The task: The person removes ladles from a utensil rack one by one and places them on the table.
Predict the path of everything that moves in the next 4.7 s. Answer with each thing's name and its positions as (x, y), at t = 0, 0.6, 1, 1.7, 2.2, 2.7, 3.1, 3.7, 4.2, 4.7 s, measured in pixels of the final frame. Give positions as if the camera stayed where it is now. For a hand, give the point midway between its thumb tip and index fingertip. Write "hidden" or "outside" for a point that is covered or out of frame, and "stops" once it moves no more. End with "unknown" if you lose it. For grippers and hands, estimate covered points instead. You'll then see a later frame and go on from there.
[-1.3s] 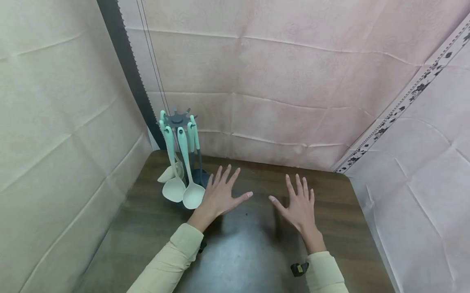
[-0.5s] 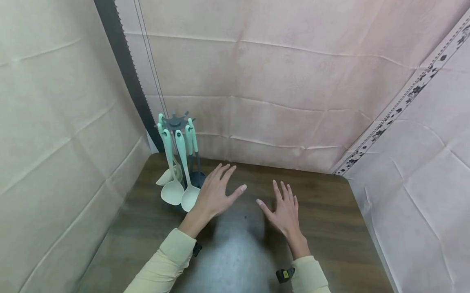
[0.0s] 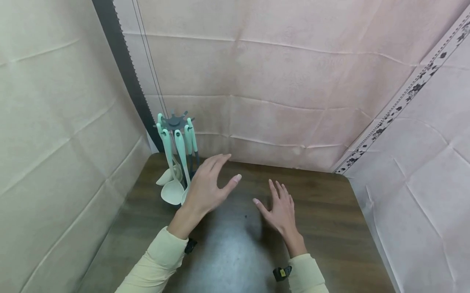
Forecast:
left hand: (233, 166) (215, 148) (194, 130) (180, 116) (179, 114) (175, 114) (174, 115) (176, 116) stops
right hand: (261, 190) (253, 185) (250, 174) (242, 160) (229, 149) (217, 155) (208, 156) (198, 147) (195, 139) (193, 141)

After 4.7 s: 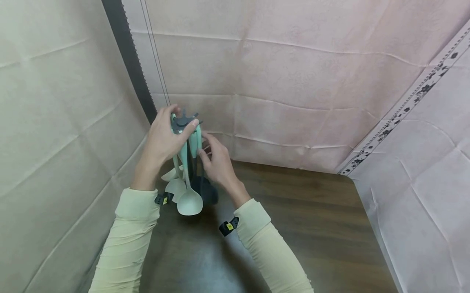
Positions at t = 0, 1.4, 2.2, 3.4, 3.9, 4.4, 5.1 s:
dark grey ladle with mint handle: (202, 160) (205, 161) (209, 160) (215, 159) (220, 160) (223, 163) (231, 164)
right hand: (197, 141) (198, 142) (202, 140) (207, 137) (212, 139) (215, 141) (224, 142)

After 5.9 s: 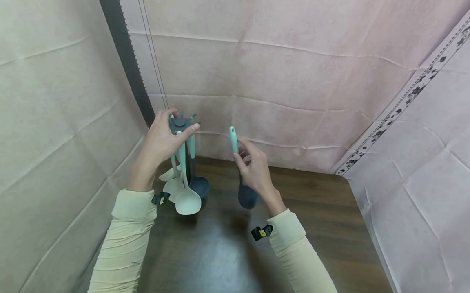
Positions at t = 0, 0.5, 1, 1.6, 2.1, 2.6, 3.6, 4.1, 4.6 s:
dark grey ladle with mint handle: (239, 168) (249, 172) (257, 174) (269, 178) (278, 183) (290, 188) (310, 200) (319, 207) (323, 211)
right hand: (232, 146) (242, 150) (251, 151) (263, 154) (275, 160) (288, 164) (312, 174) (321, 179) (325, 184)

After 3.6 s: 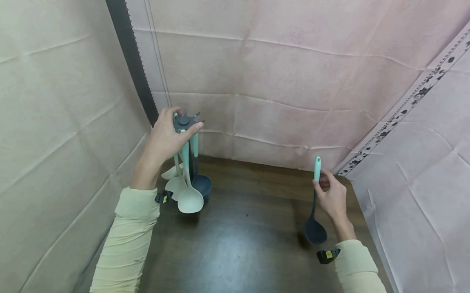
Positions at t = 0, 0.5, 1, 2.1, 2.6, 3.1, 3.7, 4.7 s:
dark grey ladle with mint handle: (314, 201) (323, 208) (326, 212) (336, 221) (339, 226) (340, 231) (341, 238) (340, 243)
right hand: (316, 175) (325, 180) (329, 185) (336, 194) (338, 199) (339, 203) (339, 211) (335, 220)

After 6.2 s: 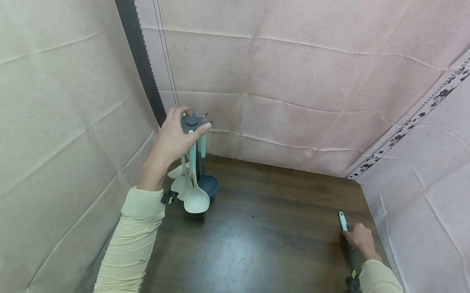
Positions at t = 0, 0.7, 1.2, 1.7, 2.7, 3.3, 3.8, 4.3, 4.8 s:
dark grey ladle with mint handle: (351, 251) (352, 253) (358, 260) stops
right hand: (345, 229) (345, 229) (340, 219) (334, 210) (331, 200) (319, 190) (303, 185) (288, 178) unknown

